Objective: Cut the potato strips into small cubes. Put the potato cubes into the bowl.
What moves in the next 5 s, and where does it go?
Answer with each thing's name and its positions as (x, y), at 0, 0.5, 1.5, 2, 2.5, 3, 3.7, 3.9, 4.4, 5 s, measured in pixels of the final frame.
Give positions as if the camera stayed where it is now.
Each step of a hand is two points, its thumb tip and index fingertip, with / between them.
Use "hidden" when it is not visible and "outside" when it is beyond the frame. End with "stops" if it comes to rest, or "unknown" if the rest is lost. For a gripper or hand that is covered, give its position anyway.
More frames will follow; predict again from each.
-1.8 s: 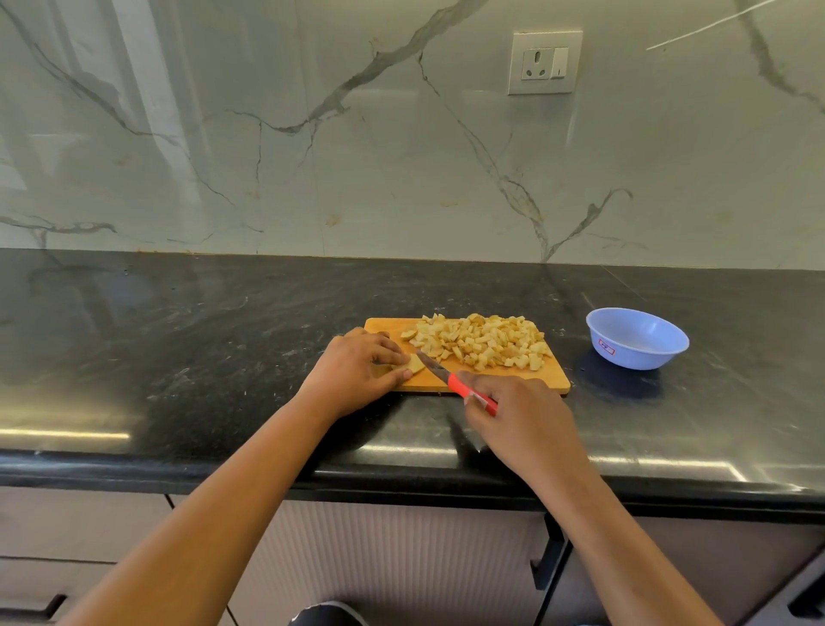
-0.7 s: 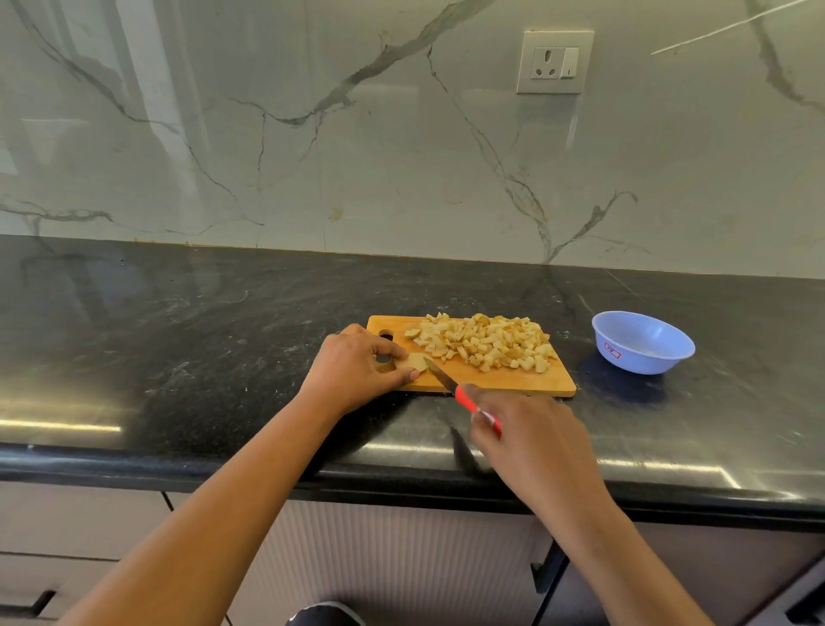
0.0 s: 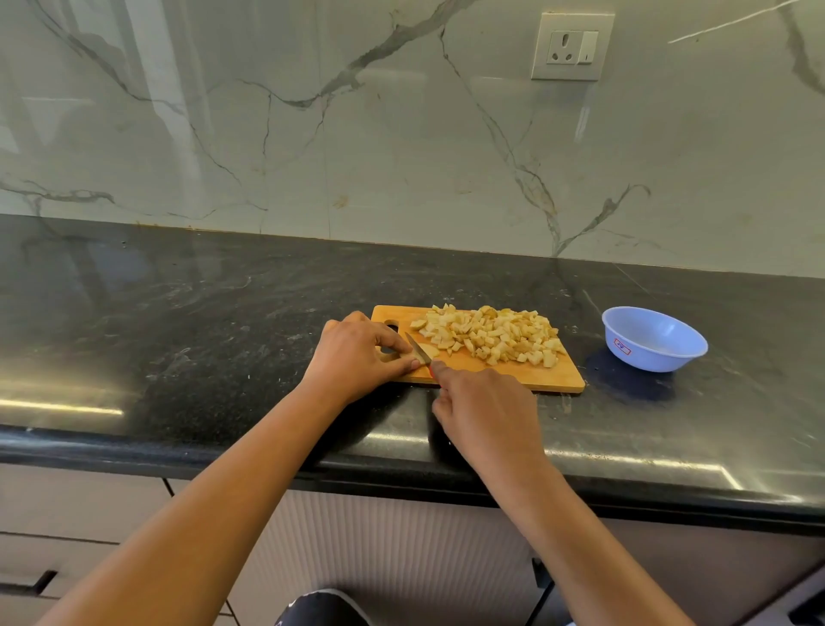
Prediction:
red-handled knife: (427, 359) (452, 374) (459, 379) (536, 339) (574, 341) (582, 341) (593, 373) stops
blue plastic bowl: (654, 338) (654, 338) (654, 338) (654, 338) (654, 338) (654, 338) (654, 338) (651, 332) (545, 276) (433, 244)
left hand: (419, 354)/(410, 341) (412, 354)/(400, 340) (415, 353)/(409, 338) (426, 341)/(436, 328) (423, 335)/(434, 325) (418, 328)/(417, 315) (415, 354)/(414, 345) (423, 349)/(419, 343) (430, 273)/(434, 264) (400, 242)/(414, 263)
right hand: (438, 370)/(428, 330) (461, 375)/(443, 342) (469, 431)/(461, 386) (551, 375)/(548, 340) (598, 378)/(590, 341) (605, 364)/(593, 332) (638, 355)/(640, 323) (640, 358)/(635, 339) (553, 306)/(544, 296) (488, 268)/(495, 228)

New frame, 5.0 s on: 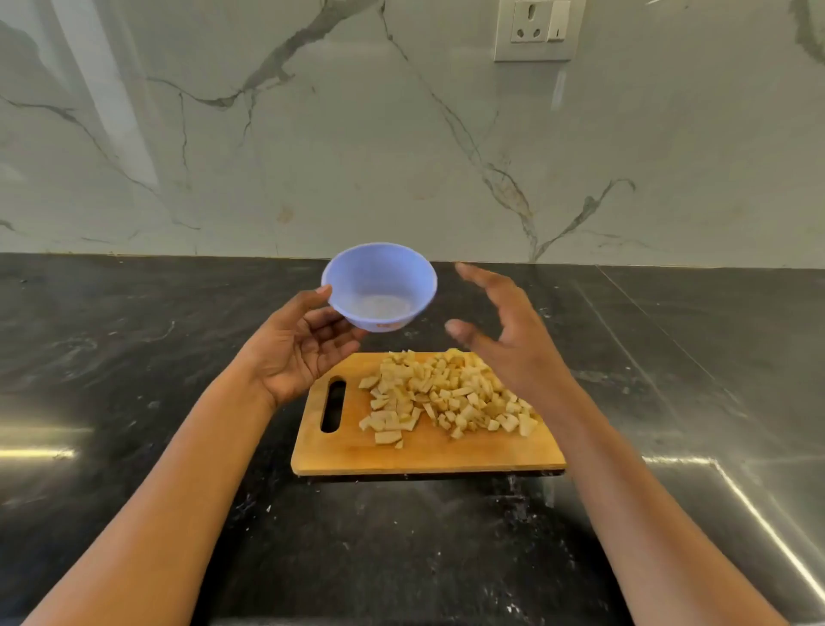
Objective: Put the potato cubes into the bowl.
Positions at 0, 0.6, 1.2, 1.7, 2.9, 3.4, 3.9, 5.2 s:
blue plastic bowl: (379, 287) (354, 288) (361, 299) (366, 307) (385, 326) (388, 325) (361, 304) (350, 299)
pile of potato cubes: (445, 392) (426, 395) (427, 390) (461, 344) (387, 335) (387, 335) (387, 335) (415, 393)
left hand: (332, 293)/(358, 310) (308, 292)/(335, 310) (318, 301)/(339, 312) (325, 306)/(341, 320) (341, 317)/(363, 333) (343, 317)/(365, 334) (317, 302)/(341, 320) (304, 300)/(329, 316)
right hand: (444, 321)/(451, 269) (391, 390)/(400, 358) (398, 371)/(400, 359) (438, 313)/(432, 321) (426, 195)/(375, 254) (458, 203)/(366, 237) (463, 229)/(420, 239) (398, 388)/(398, 372)

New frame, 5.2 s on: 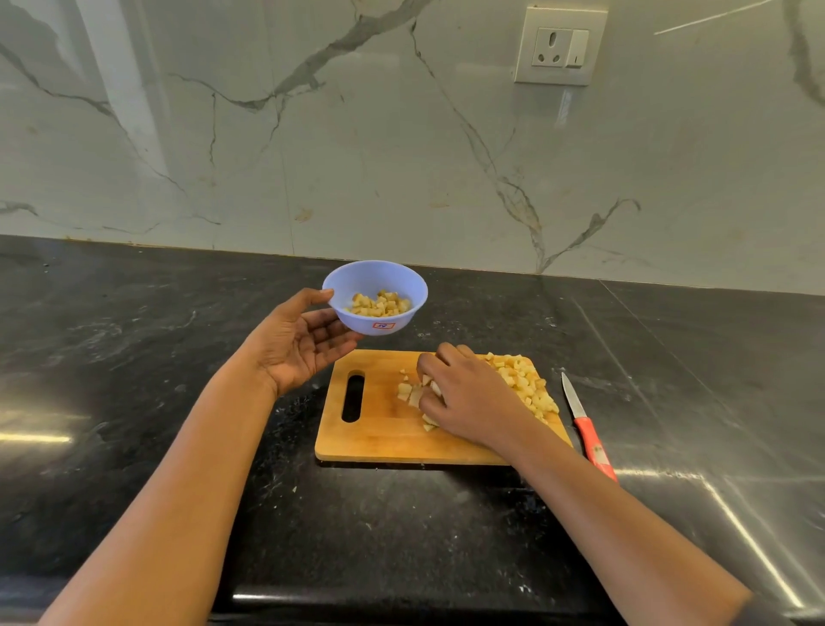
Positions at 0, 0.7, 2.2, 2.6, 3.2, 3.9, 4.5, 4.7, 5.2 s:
blue plastic bowl: (375, 297) (395, 315) (411, 334) (405, 322) (391, 314) stops
pile of potato cubes: (436, 387) (470, 325) (405, 337) (406, 325) (392, 315) (394, 317) stops
left hand: (335, 294)/(354, 312) (356, 310)/(370, 327) (373, 327)/(387, 340) (366, 315)/(380, 328) (354, 306)/(371, 324) (354, 308)/(371, 325) (352, 307)/(371, 324) (355, 308)/(373, 324) (360, 310)/(376, 323)
right hand: (417, 383)/(417, 368) (458, 298)/(450, 309) (409, 331)/(400, 316) (507, 334)/(490, 323) (533, 342)/(504, 333) (489, 341)/(479, 367) (540, 327)/(518, 322) (526, 345)/(503, 342) (508, 349)/(522, 349)

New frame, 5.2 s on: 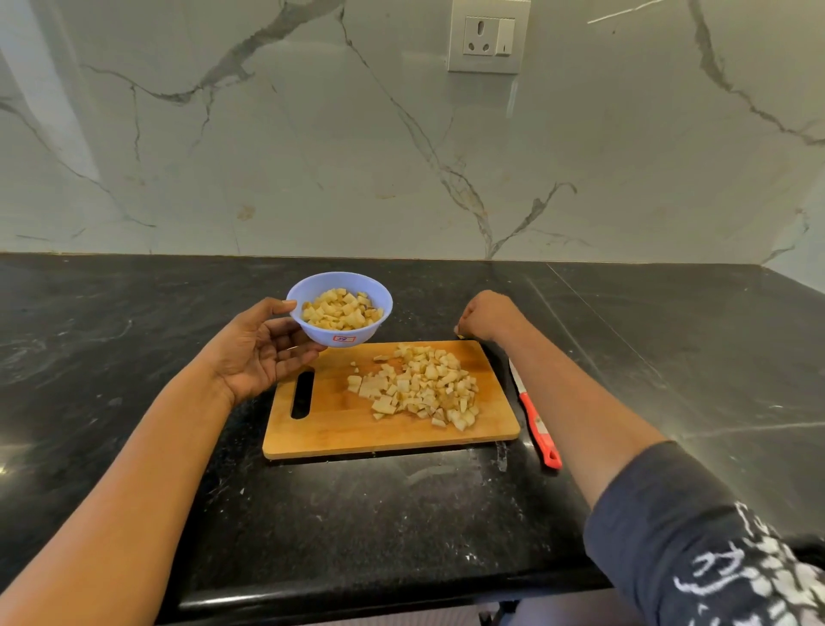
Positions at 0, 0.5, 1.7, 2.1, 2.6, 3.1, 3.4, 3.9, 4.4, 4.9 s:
blue plastic bowl: (339, 308) (337, 306) (337, 311) (340, 314) (360, 329) (363, 332) (364, 332) (362, 329) (356, 328) (351, 325)
pile of potato cubes: (340, 311) (338, 307) (409, 364) (434, 329) (368, 306) (366, 333) (366, 332) (361, 333) (355, 329) (345, 324)
left hand: (300, 305)/(321, 318) (296, 302)/(317, 315) (299, 306)/(317, 322) (302, 310)/(318, 326) (318, 320)/(334, 332) (320, 326)/(337, 341) (319, 326)/(337, 340) (320, 324)/(336, 337) (316, 319)/(335, 333) (313, 318)/(334, 334)
right hand: (457, 333)/(471, 332) (439, 319)/(437, 325) (391, 370)/(390, 361) (415, 306)/(405, 317) (366, 269)/(346, 300) (373, 255)/(350, 275) (387, 284)/(352, 271) (375, 325)/(360, 314) (362, 300)/(336, 297) (377, 313)/(336, 319)

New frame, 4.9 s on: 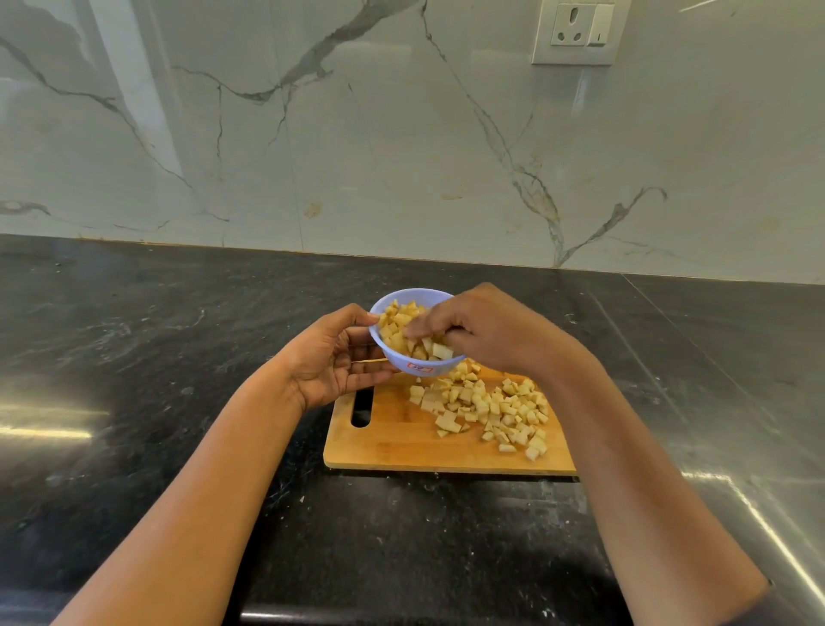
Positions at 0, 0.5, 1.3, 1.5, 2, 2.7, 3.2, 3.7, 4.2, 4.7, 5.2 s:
blue plastic bowl: (419, 333) (405, 318) (402, 318) (403, 318) (420, 335) (429, 343) (431, 344) (424, 338) (383, 309) (388, 310) (392, 313)
pile of potato cubes: (412, 332) (405, 316) (450, 384) (475, 355) (485, 298) (430, 341) (433, 344) (425, 335) (384, 303) (388, 304) (394, 308)
left hand: (381, 324)/(400, 341) (364, 311)/(383, 331) (363, 311)/(381, 328) (364, 311)/(382, 328) (380, 326)/(394, 341) (387, 334)/(400, 349) (392, 335)/(402, 349) (383, 328)/(397, 344) (345, 306)/(365, 323) (350, 305)/(368, 323) (354, 309)/(373, 324)
right hand: (448, 322)/(404, 326) (467, 451)/(496, 348) (427, 386)/(432, 366) (452, 361)/(454, 360) (471, 268)/(461, 277) (434, 258)/(428, 273) (473, 223)/(441, 247) (467, 258)/(453, 259) (453, 363)/(441, 348) (431, 395)/(409, 383) (444, 402)/(439, 400)

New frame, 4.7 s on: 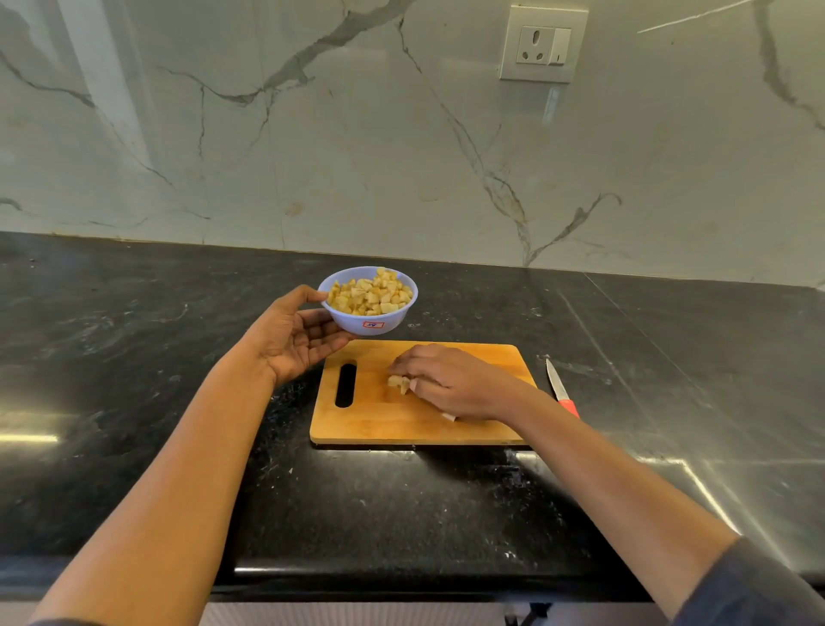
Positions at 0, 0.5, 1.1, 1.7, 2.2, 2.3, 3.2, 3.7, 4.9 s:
blue plastic bowl: (369, 301) (373, 304) (381, 309) (392, 320) (413, 336) (412, 336) (414, 335) (408, 330) (358, 295)
pile of potato cubes: (369, 296) (374, 299) (382, 305) (393, 317) (414, 334) (412, 334) (414, 335) (409, 325) (359, 288)
left hand: (333, 296)/(351, 313) (337, 300)/(354, 314) (344, 304)/(359, 317) (357, 314)/(370, 328) (374, 328)/(386, 341) (373, 328)/(385, 340) (373, 328)/(383, 340) (367, 324)/(379, 335) (324, 294)/(341, 305)
right hand: (408, 378)/(388, 369) (421, 384)/(416, 383) (423, 367)/(426, 361) (461, 284)/(462, 312) (425, 227)/(415, 260) (420, 230)/(409, 262) (409, 300)/(397, 299) (427, 280)/(414, 274) (442, 368)/(415, 366)

